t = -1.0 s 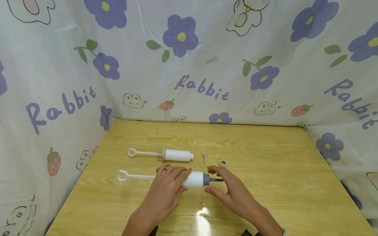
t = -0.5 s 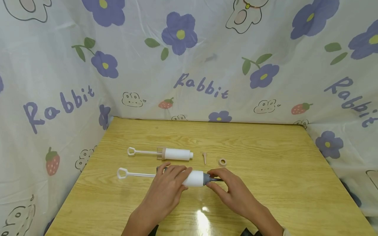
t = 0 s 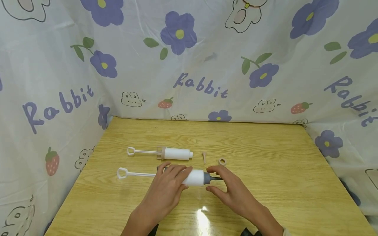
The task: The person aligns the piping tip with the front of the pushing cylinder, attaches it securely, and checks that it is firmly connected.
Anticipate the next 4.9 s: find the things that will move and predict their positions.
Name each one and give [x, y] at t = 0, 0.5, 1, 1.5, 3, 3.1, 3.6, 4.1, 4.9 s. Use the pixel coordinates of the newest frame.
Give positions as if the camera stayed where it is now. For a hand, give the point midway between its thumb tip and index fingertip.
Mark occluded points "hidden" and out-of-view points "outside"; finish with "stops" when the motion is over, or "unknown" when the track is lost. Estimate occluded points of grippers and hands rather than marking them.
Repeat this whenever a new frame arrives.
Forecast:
large white and gray piping syringe: [187, 178] [187, 177] [186, 178] [187, 178] [177, 178] [177, 178] [175, 179] [172, 183] [170, 185]
left hand: [185, 177] [185, 177] [185, 177] [185, 178] [176, 177] [175, 177] [172, 179] [170, 183] [168, 185]
right hand: [200, 179] [201, 179] [199, 179] [199, 178] [210, 171] [209, 171] [208, 172] [208, 174] [209, 175]

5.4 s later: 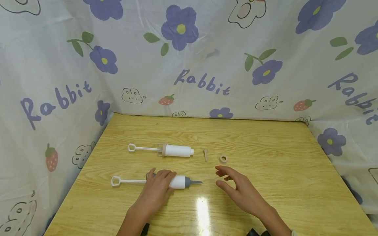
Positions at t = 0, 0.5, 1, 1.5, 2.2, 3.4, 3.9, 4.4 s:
left hand: [170, 181] [180, 168] [193, 156] [197, 153] [201, 151] stops
right hand: [209, 172] [215, 164] [221, 155] [221, 153] [216, 155] [216, 156] [215, 158] [215, 160]

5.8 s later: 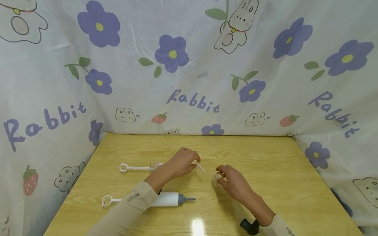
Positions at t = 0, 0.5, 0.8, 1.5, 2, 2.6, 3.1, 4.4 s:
slender beige piping tip: [200, 167] [198, 168] [197, 169] [194, 173] [189, 175] [188, 180] [187, 183] [187, 189]
beige coupler ring: [217, 177] [216, 179] [215, 179] [214, 182] [214, 184] [214, 184] [212, 184] [207, 187]
left hand: [193, 164] [191, 165] [189, 166] [185, 170] [181, 173] [180, 178] [177, 182] [178, 189]
right hand: [210, 174] [209, 176] [207, 177] [206, 180] [206, 181] [206, 181] [204, 180] [201, 184]

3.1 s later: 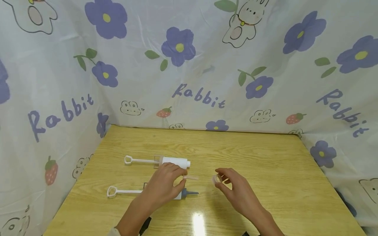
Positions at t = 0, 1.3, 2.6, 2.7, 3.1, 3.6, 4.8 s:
slender beige piping tip: [191, 178] [191, 184] [200, 183] [200, 183] [201, 182] [202, 182] [205, 182]
beige coupler ring: [216, 180] [211, 183] [206, 181] stops
left hand: [182, 177] [182, 183] [190, 183] stops
right hand: [208, 175] [205, 180] [199, 179] stops

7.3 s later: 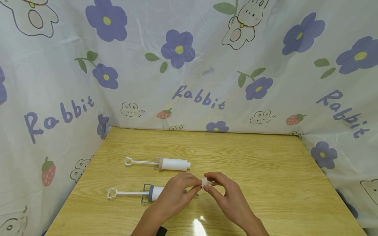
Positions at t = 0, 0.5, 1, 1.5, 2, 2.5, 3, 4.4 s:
left hand: [197, 186] [198, 185] [189, 174] [188, 169] [184, 166] [180, 165] [176, 163] [166, 162]

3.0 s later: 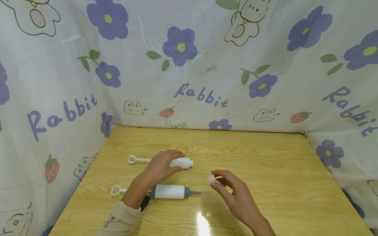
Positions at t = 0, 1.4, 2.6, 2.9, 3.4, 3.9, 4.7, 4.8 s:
left hand: [178, 161] [169, 160] [165, 162] [164, 161] [161, 159] [163, 159] [165, 162] [165, 163]

